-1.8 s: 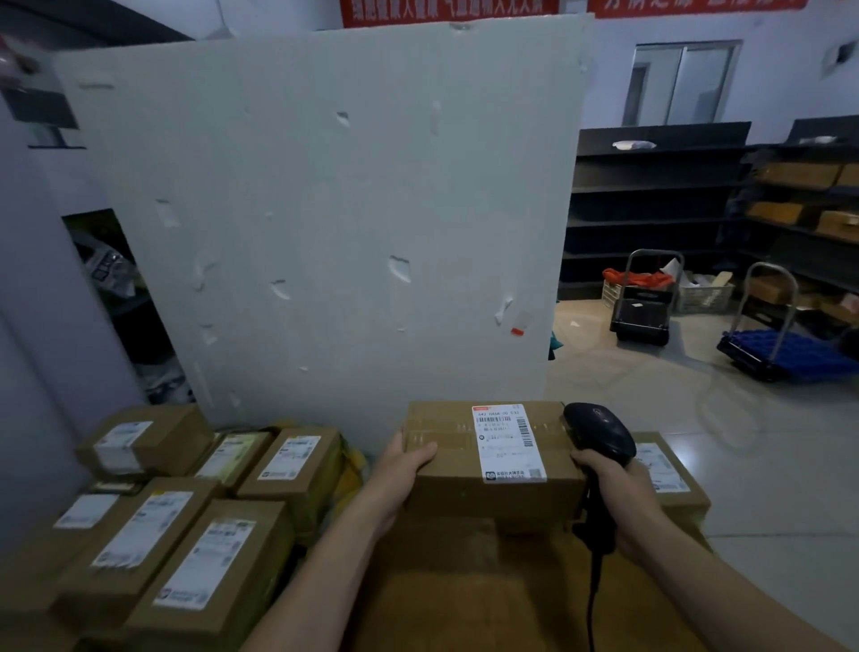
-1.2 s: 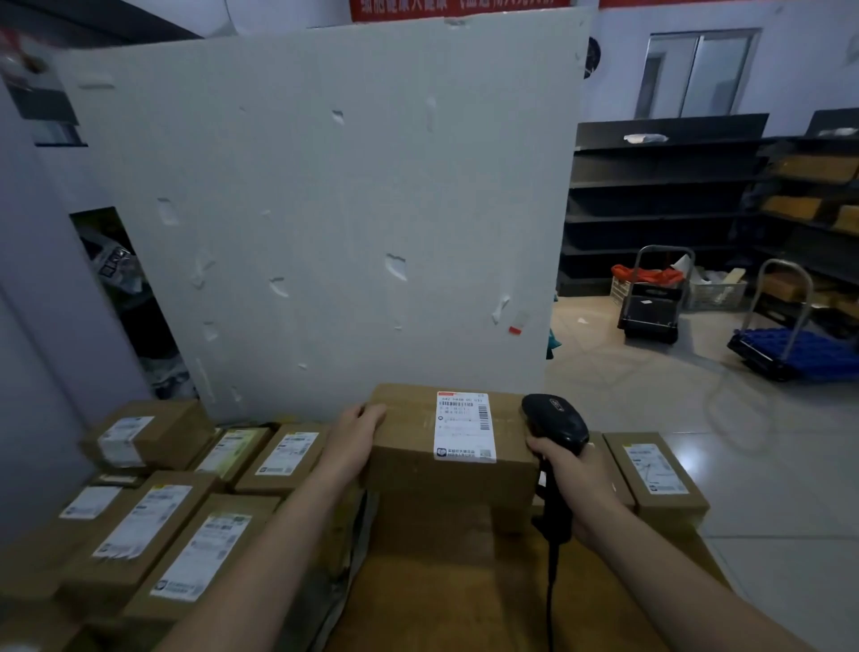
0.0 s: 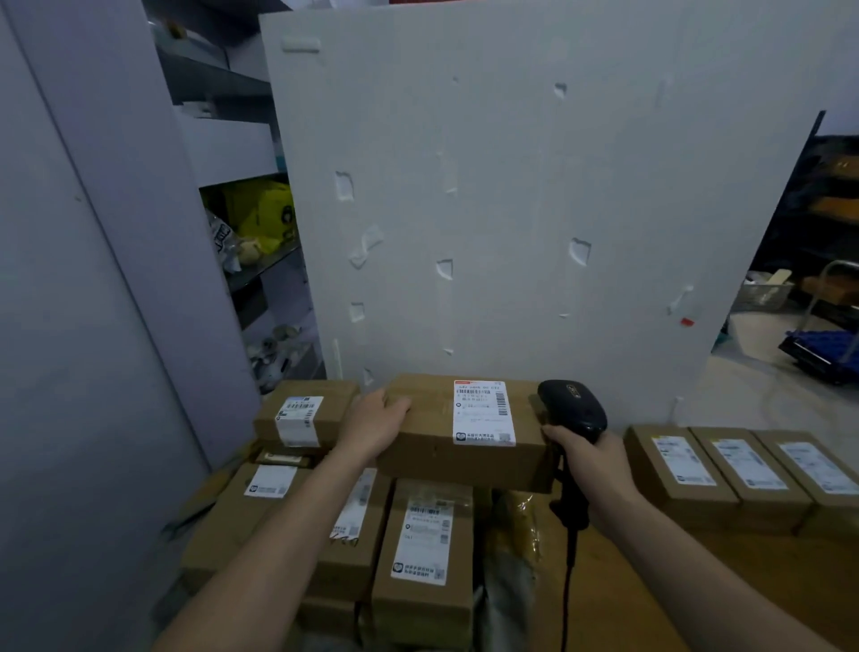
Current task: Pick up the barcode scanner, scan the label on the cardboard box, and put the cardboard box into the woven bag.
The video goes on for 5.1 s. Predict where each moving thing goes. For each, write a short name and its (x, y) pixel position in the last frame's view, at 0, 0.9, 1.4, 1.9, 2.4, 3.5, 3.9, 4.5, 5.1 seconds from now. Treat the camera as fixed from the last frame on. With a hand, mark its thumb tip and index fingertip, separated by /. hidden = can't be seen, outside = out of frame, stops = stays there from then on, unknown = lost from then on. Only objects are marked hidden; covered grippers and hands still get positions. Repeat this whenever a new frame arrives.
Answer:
black barcode scanner: (573, 430) (494, 397) (484, 398) (478, 416) (480, 415) (500, 385) (518, 386) (618, 418) (801, 406)
wide cardboard box with red-marked label: (466, 429) (416, 413) (417, 411) (418, 426) stops
left hand: (408, 392)/(408, 404) (365, 377)/(356, 394) (376, 385)/(363, 397) (379, 405)/(367, 401) (386, 414)/(378, 412) (366, 364)/(366, 347) (397, 373)/(392, 359) (472, 391)/(467, 389) (613, 402)/(587, 396)
right hand: (544, 427)/(556, 427) (467, 397)/(481, 401) (462, 404)/(471, 407) (457, 421)/(467, 424) (456, 418)/(468, 421) (481, 398)/(487, 399) (497, 395)/(503, 397) (589, 424)/(597, 429) (772, 413)/(774, 420)

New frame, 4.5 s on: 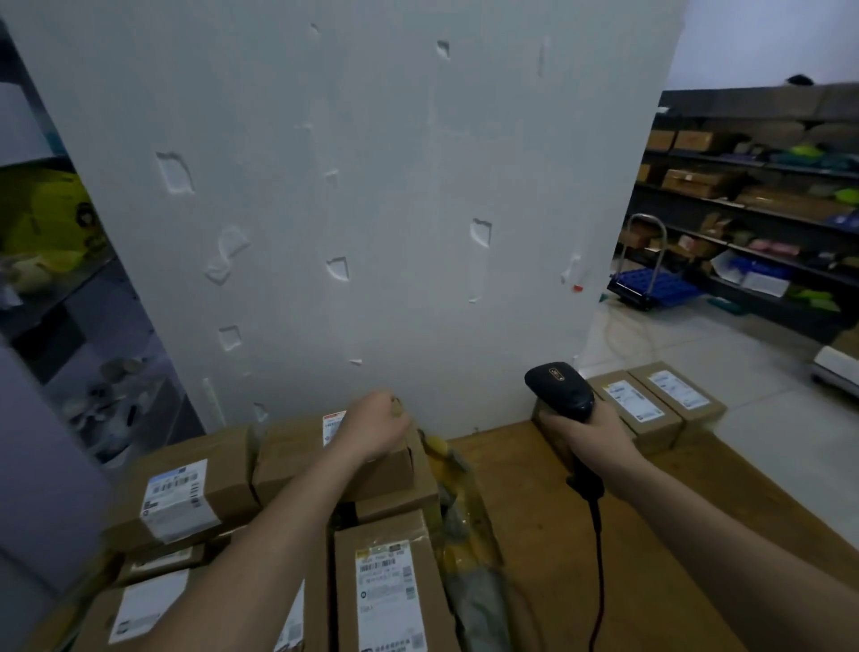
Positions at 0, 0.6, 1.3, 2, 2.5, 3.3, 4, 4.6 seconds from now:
black barcode scanner: (566, 407) (691, 354) (715, 351) (710, 394) (673, 407) (642, 404) (634, 409) (636, 409)
small cardboard box with yellow-marked label: (553, 421) (553, 421) (553, 421) (584, 423) stops
left hand: (405, 410)/(396, 408) (542, 383)/(515, 381) (564, 390)/(537, 387) (613, 437)/(572, 426) (616, 439)/(551, 412) (627, 453)/(571, 432) stops
right hand: (540, 420)/(548, 423) (674, 364)/(673, 369) (701, 365)/(708, 366) (686, 400)/(689, 392) (655, 414)/(656, 415) (628, 415)/(628, 416) (624, 421)/(628, 424) (626, 422)/(627, 424)

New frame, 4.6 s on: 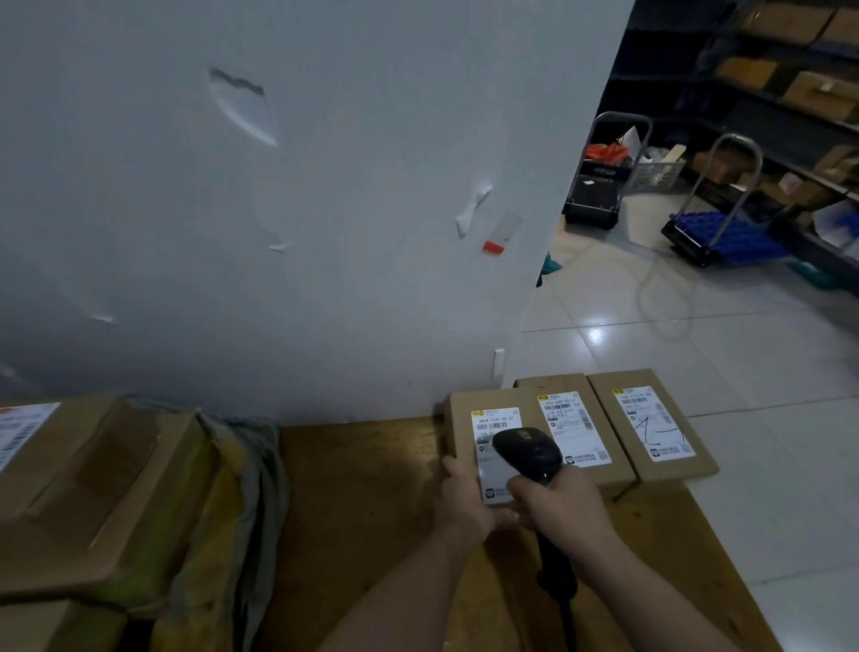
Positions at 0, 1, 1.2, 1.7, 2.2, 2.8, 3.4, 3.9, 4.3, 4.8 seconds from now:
black barcode scanner: (534, 475) (544, 469) (540, 483) (545, 479) (525, 459) (382, 519) outside outside outside outside
small cardboard box with yellow-marked label: (494, 450) (490, 449) (481, 470) (442, 438) (401, 422) (243, 490) outside outside outside outside
left hand: (517, 518)/(460, 466) (487, 488)/(466, 474) (476, 499)/(460, 486) (388, 446)/(392, 456) (317, 421)/(361, 434) (138, 494)/(211, 495) outside outside outside outside
right hand: (508, 494)/(510, 495) (515, 482)/(528, 486) (510, 504)/(516, 497) (501, 501)/(513, 483) (477, 479)/(480, 437) (306, 543)/(328, 491) outside outside outside outside

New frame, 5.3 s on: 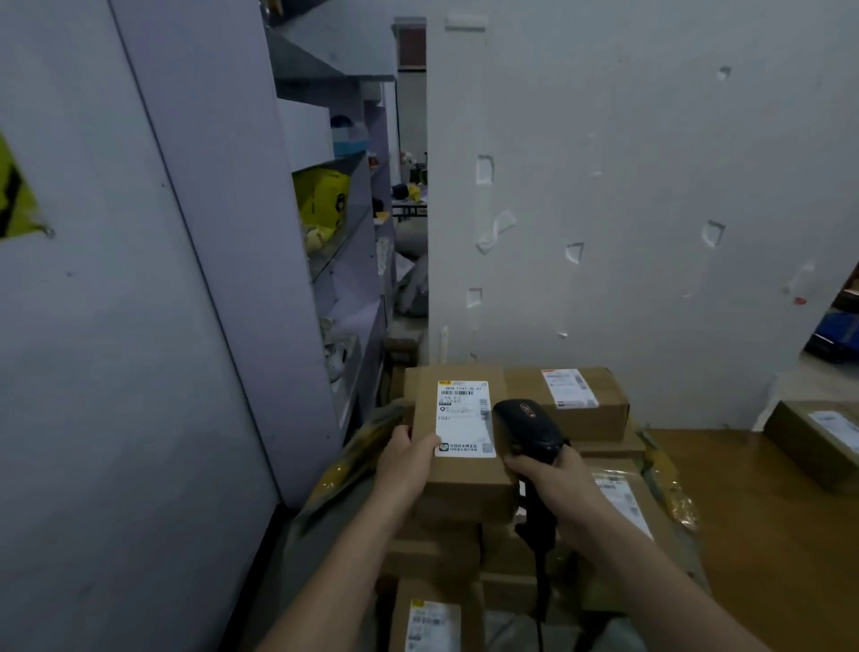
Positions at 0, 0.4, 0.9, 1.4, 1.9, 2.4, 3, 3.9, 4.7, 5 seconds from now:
black barcode scanner: (532, 450) (497, 493) (491, 473) (495, 467) (536, 455) (623, 424) (828, 438) (854, 443) outside outside
small cardboard box with yellow-marked label: (462, 438) (434, 486) (439, 473) (441, 468) (440, 464) (425, 460) stops
left hand: (437, 433)/(427, 432) (405, 482)/(395, 484) (411, 466)/(399, 467) (416, 461)/(403, 461) (413, 428)/(397, 422) (464, 378)/(462, 370) (647, 422)/(629, 405) (644, 438)/(631, 416) (752, 440)/(728, 427) outside/(833, 424)
right hand: (500, 461)/(509, 444) (469, 514)/(473, 495) (468, 488)/(474, 477) (474, 482)/(480, 471) (518, 477)/(526, 468) (613, 449)/(630, 454) (811, 463)/(826, 465) (826, 460)/(822, 453) outside outside

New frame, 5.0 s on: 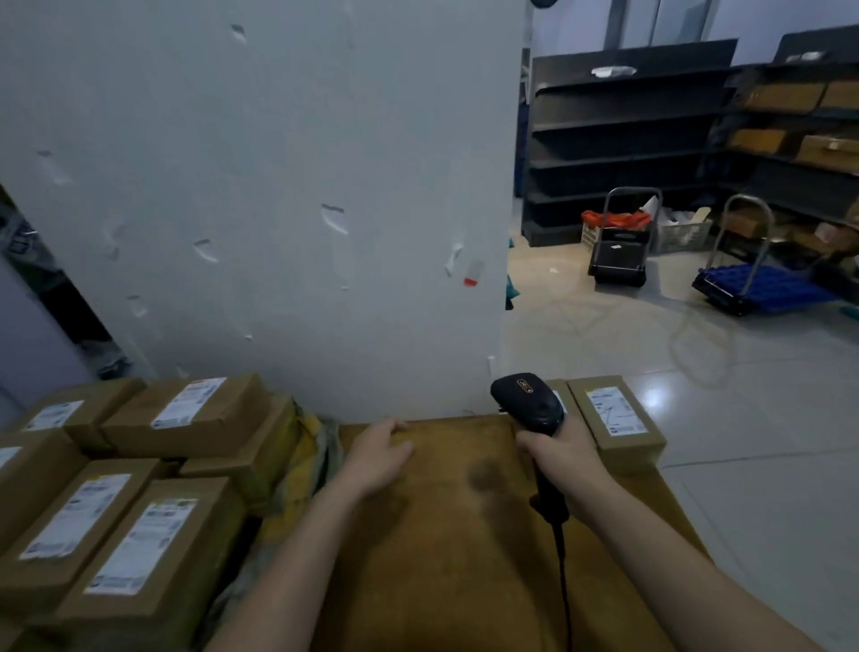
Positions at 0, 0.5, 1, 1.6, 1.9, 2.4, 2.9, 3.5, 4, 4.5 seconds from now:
black barcode scanner: (533, 422) (625, 376) (626, 361) (620, 377) (647, 386) (636, 403) (611, 430) (579, 424) stops
small cardboard box with yellow-marked label: (565, 402) (565, 402) (565, 402) (553, 427) (552, 435) (553, 450) (555, 473) stops
left hand: (410, 439)/(406, 426) (487, 405)/(473, 393) (501, 389)/(489, 381) (538, 414)/(526, 416) (561, 424)/(503, 404) (559, 441)/(519, 431) (559, 465)/(523, 449) (556, 468)/(535, 451) stops
right hand: (518, 450)/(520, 445) (611, 400)/(607, 392) (605, 378)/(602, 369) (596, 381)/(599, 379) (622, 390)/(623, 389) (614, 409)/(613, 405) (591, 435)/(590, 441) (561, 429)/(563, 427) (560, 425)/(561, 427) (570, 431)/(571, 432)

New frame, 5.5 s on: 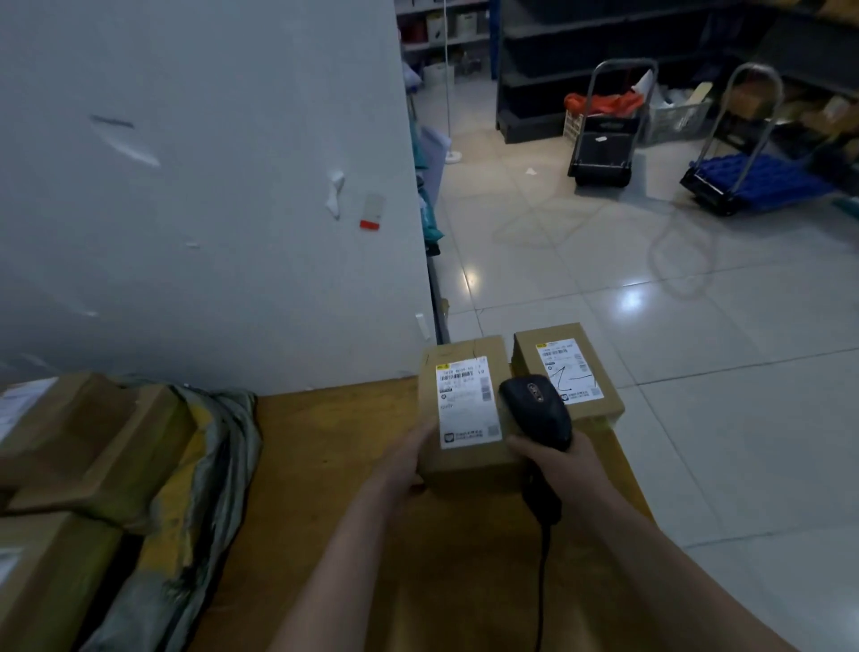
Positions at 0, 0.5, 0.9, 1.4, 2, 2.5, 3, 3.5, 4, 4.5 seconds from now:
black barcode scanner: (538, 429) (568, 472) (460, 516) (119, 623) outside outside outside outside outside outside
small cardboard box with yellow-marked label: (467, 410) (467, 433) (348, 478) (38, 563) outside outside outside outside outside outside
left hand: (444, 412)/(444, 430) (427, 461)/(422, 438) (304, 516)/(307, 490) outside/(48, 553) outside outside outside outside outside outside
right hand: (505, 443)/(514, 428) (520, 495)/(523, 473) (412, 541)/(426, 547) (70, 641)/(101, 592) outside outside outside outside outside outside

